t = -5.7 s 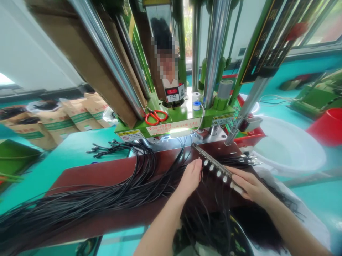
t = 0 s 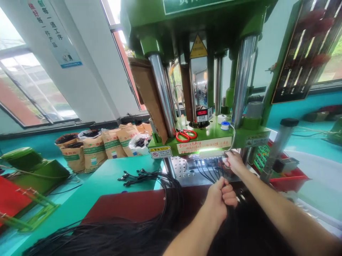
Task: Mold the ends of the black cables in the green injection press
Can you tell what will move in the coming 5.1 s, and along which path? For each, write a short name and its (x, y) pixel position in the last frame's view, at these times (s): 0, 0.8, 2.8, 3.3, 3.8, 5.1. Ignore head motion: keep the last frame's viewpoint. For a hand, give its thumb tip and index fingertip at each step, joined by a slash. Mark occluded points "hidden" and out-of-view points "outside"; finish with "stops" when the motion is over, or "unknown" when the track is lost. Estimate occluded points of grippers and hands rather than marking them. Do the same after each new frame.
slotted metal fixture bar: (209, 157) (220, 178) hidden hidden hidden hidden
bunch of black cables: hidden (231, 215) hidden (220, 184) (219, 186) (215, 196)
bunch of black cables: (219, 181) (134, 178) (157, 177) stops
left hand: (222, 177)/(225, 183) (125, 168)/(129, 173) unknown
right hand: (223, 149)/(225, 153) (237, 172)/(237, 171) unknown

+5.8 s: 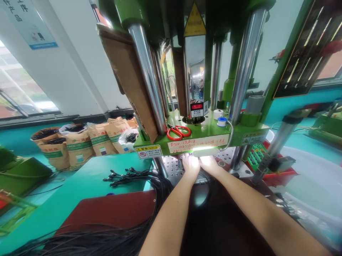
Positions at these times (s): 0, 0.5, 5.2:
bunch of black cables: (206, 185) (208, 177) (261, 206)
right hand: (199, 155)/(196, 156) (199, 160)/(199, 157) outside

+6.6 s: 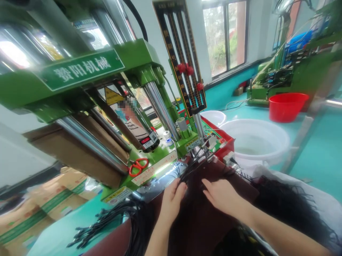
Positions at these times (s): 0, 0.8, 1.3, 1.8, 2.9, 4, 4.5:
bunch of black cables: (183, 181) (191, 179) (194, 178) (198, 177) (231, 191) (208, 199) (202, 196)
left hand: (184, 183)/(183, 189) (192, 181)/(194, 191) (192, 178)/(196, 179) (201, 179)/(201, 181) (239, 190)/(245, 199) (205, 179)/(210, 186) (200, 176)/(203, 184)
right hand: (207, 192)/(204, 186) (207, 165)/(207, 166) (220, 156)/(224, 158) (208, 168)/(209, 170) (226, 187)/(216, 184) (193, 176)/(184, 176) (199, 172)/(195, 173)

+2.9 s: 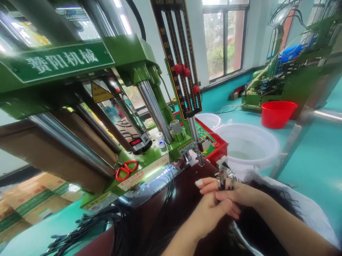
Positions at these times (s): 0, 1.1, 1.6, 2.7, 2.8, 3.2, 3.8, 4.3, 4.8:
slotted metal fixture bar: hidden hidden (171, 181) (198, 181) (198, 183) (200, 179) (194, 184) (194, 182) (195, 182)
bunch of black cables: (222, 201) (199, 207) (193, 203) (203, 223) (202, 223) (201, 226) (201, 230) stops
left hand: (230, 200)/(236, 209) (196, 185)/(201, 192) (191, 182)/(194, 190) (208, 198)/(206, 204) (207, 198)/(206, 205) (194, 191)/(195, 199) (200, 195)/(197, 204) stops
right hand: (217, 197)/(207, 193) (184, 182)/(175, 181) (191, 177)/(187, 178) (208, 190)/(203, 188) (206, 193)/(202, 188) (208, 189)/(205, 183) (206, 197)/(202, 186) (206, 195)/(203, 186) (208, 192)/(205, 185)

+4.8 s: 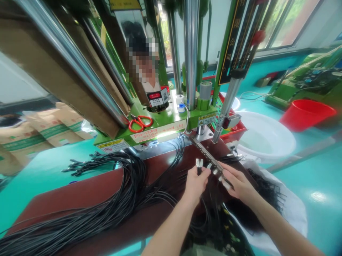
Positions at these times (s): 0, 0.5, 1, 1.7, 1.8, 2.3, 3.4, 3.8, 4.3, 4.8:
slotted metal fixture bar: (208, 156) (206, 158) (206, 157) (204, 165) (204, 165) (206, 161) (201, 166) (199, 170) (206, 165) (204, 168)
bunch of black cables: (206, 196) (207, 198) (201, 199) (203, 202) (203, 202) (200, 199) (197, 202) (195, 204) (201, 198) (199, 195)
left hand: (212, 167)/(207, 174) (211, 169)/(205, 175) (192, 162)/(197, 166) (201, 166)/(201, 178) (201, 165)/(201, 178) (181, 161)/(184, 173) (188, 164)/(190, 179) (188, 165)/(187, 181) (188, 167)/(188, 169) (197, 170)/(200, 169)
right hand: (222, 169)/(216, 161) (221, 173)/(213, 164) (221, 171)/(213, 163) (219, 177)/(210, 167) (219, 178)/(210, 167) (221, 171)/(213, 165) (219, 176)/(210, 169) (218, 182)/(208, 171) (226, 177)/(214, 169) (225, 180)/(213, 170)

